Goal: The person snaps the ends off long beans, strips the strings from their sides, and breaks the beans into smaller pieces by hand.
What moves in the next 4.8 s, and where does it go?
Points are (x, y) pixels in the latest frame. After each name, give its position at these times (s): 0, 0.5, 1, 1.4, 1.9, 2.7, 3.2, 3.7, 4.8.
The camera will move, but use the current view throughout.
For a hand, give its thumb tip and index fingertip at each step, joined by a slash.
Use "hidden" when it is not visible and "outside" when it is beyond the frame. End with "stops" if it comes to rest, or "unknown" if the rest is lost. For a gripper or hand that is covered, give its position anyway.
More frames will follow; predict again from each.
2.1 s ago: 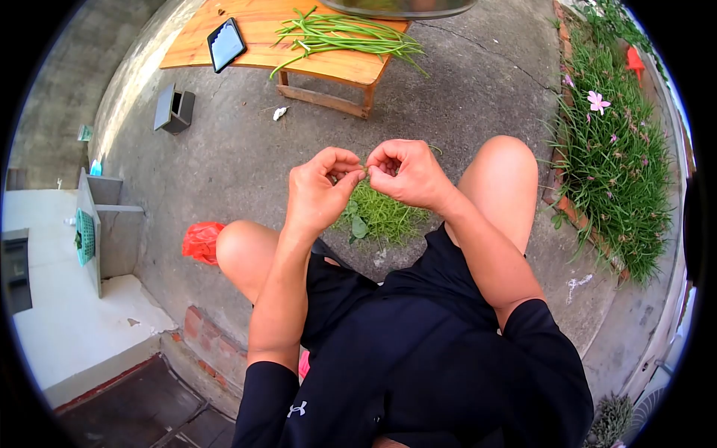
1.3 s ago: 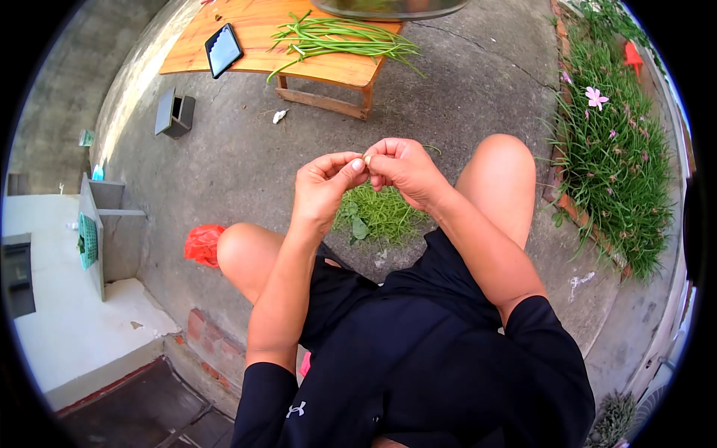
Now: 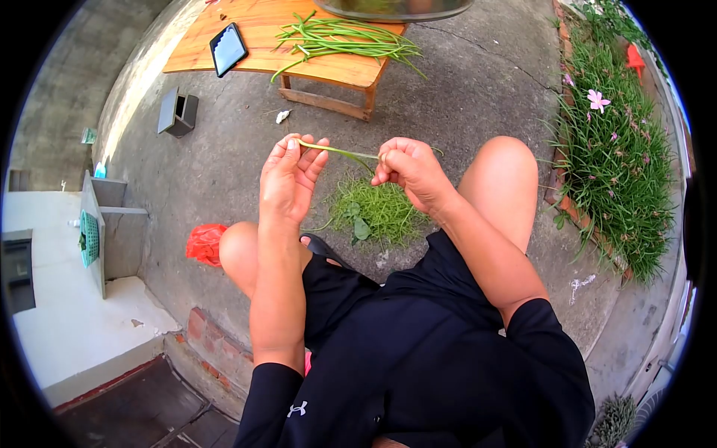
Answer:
long green bean: (334, 150) (316, 140) (314, 129) (293, 138) (285, 150) (363, 164) (363, 164) (363, 159) (328, 146)
left hand: (293, 141)/(299, 138) (249, 143)/(254, 140) (222, 150)/(226, 147) (196, 167)/(199, 162) (266, 142)/(271, 131) (359, 169)/(354, 143) (356, 168)/(353, 141) (357, 163)/(350, 143) (279, 144)/(271, 126)
right hand: (383, 155)/(380, 160) (414, 137)/(409, 141) (460, 113)/(456, 115) (504, 104)/(502, 107) (391, 157)/(390, 153) (366, 163)/(366, 163) (366, 166)/(367, 164) (370, 158)/(369, 160) (400, 142)/(395, 144)

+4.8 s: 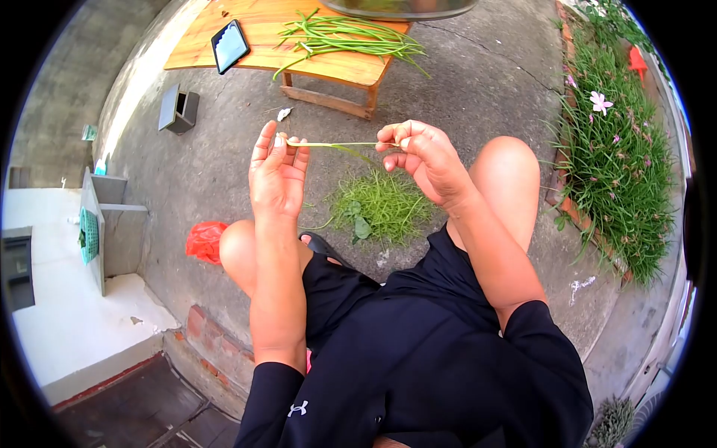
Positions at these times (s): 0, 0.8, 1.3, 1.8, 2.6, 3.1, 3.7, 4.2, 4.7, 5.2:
long green bean: (330, 144) (299, 142) (258, 173) (298, 172) (306, 185) (364, 175) (365, 172) (364, 169) (347, 162) outside
left hand: (281, 142)/(272, 124) (213, 154)/(205, 145) (190, 174)/(180, 169) (262, 146)/(259, 126) (246, 151)/(243, 129) (366, 183)/(364, 173) (358, 174)/(358, 170) (357, 162)/(359, 162) (321, 144)/(326, 143) (311, 142)/(316, 133)
right hand: (403, 142)/(398, 143) (477, 100)/(477, 105) (480, 98)/(479, 99) (360, 179)/(348, 167) (367, 193)/(363, 194) (373, 179)/(375, 176) (373, 170)/(373, 174) (372, 179)/(376, 184) (349, 184)/(338, 177) outside

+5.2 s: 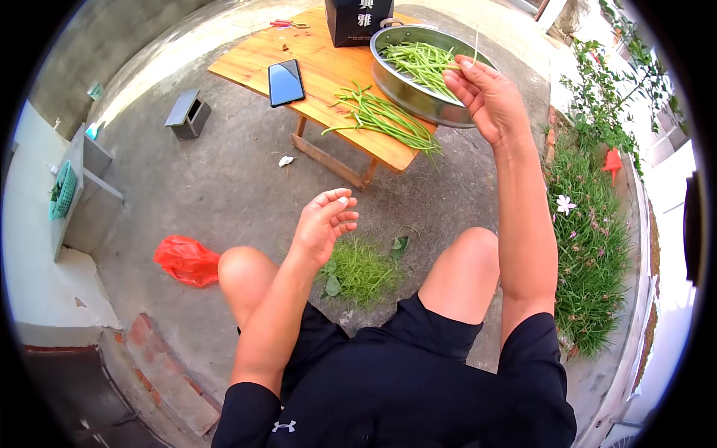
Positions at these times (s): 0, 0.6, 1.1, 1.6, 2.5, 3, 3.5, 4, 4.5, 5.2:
long green bean: hidden hidden hidden (364, 123) (361, 118) (392, 83) (363, 210) (369, 204) (377, 200) (375, 227)
right hand: (468, 62)/(458, 61) (385, 117)/(381, 107) (375, 120)/(371, 114) (373, 124)/(373, 120) (366, 116)/(368, 114) (411, 40)/(401, 41) (368, 213)/(372, 204) (384, 225)/(380, 221) (382, 230)/(380, 230) (377, 230)/(379, 230)

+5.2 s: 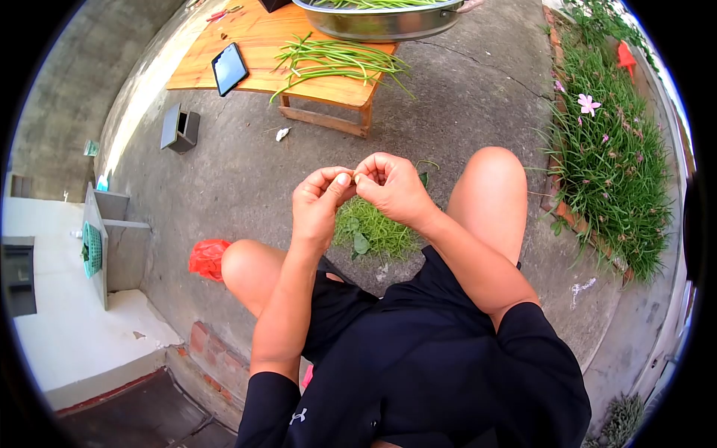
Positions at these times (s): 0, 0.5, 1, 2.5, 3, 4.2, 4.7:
long green bean: (353, 178) (335, 177) (325, 187) (349, 174) (353, 173) (365, 187) (359, 182)
left hand: (344, 177)/(349, 171) (312, 164)/(322, 161) (285, 160)/(291, 156) (344, 176)/(347, 169) (346, 178)/(347, 170) (353, 186)/(358, 177) (352, 176)/(355, 176)
right hand: (356, 181)/(359, 180) (355, 194)/(357, 190) (374, 227)/(373, 226) (358, 174)/(355, 172) (358, 172)/(356, 173) (368, 179)/(371, 179) (358, 180)/(361, 180)

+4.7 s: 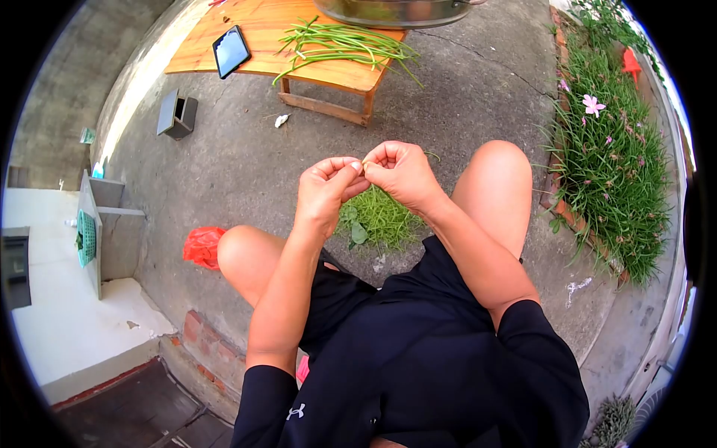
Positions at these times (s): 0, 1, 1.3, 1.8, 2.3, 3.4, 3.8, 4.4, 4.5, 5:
long green bean: (363, 169) (349, 166) (338, 169) (321, 176) (306, 171) (314, 159) (359, 164) (359, 165) (360, 166) (365, 164)
left hand: (356, 163)/(358, 163) (327, 151)/(332, 149) (308, 146)/(312, 144) (280, 143)/(284, 140) (260, 142)/(263, 139) (305, 151)/(302, 142) (355, 170)/(353, 162) (350, 169)/(352, 162) (350, 170)/(353, 163) (361, 170)/(360, 156)
right hand: (362, 167)/(365, 167) (364, 178)/(366, 172) (363, 193)/(364, 189) (374, 222)/(374, 218) (385, 246)/(385, 239) (355, 204)/(357, 199) (365, 168)/(363, 164) stops

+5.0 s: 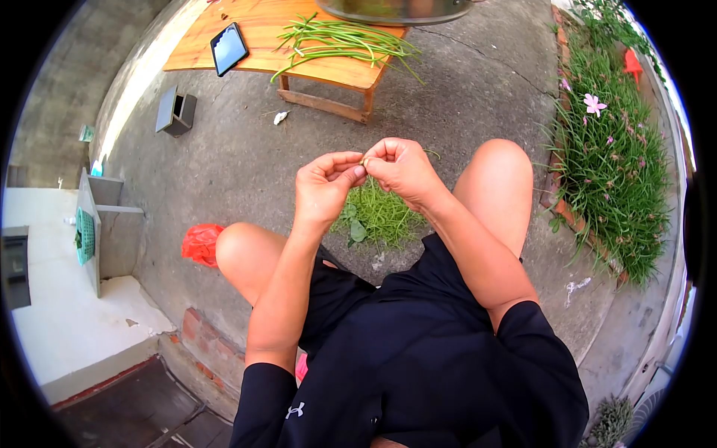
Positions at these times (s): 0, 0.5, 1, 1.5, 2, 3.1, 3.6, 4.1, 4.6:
long green bean: (364, 162) (364, 164) (347, 163) (326, 166) (309, 178) (316, 166) (318, 171) (355, 179) (358, 175)
left hand: (360, 168)/(359, 155) (358, 164)/(361, 157) (332, 152)/(339, 149) (291, 139)/(296, 136) (265, 138)/(268, 135) (269, 141)/(270, 136) (274, 141)/(273, 136) (352, 183)/(352, 172) (353, 178)/(354, 173)
right hand: (365, 164)/(366, 164) (367, 173)/(371, 172) (365, 178)/(369, 175) (371, 200)/(375, 194) (384, 224)/(384, 222) (354, 188)/(365, 184) (347, 197)/(343, 193) (366, 183)/(364, 177) (364, 176)/(369, 172)

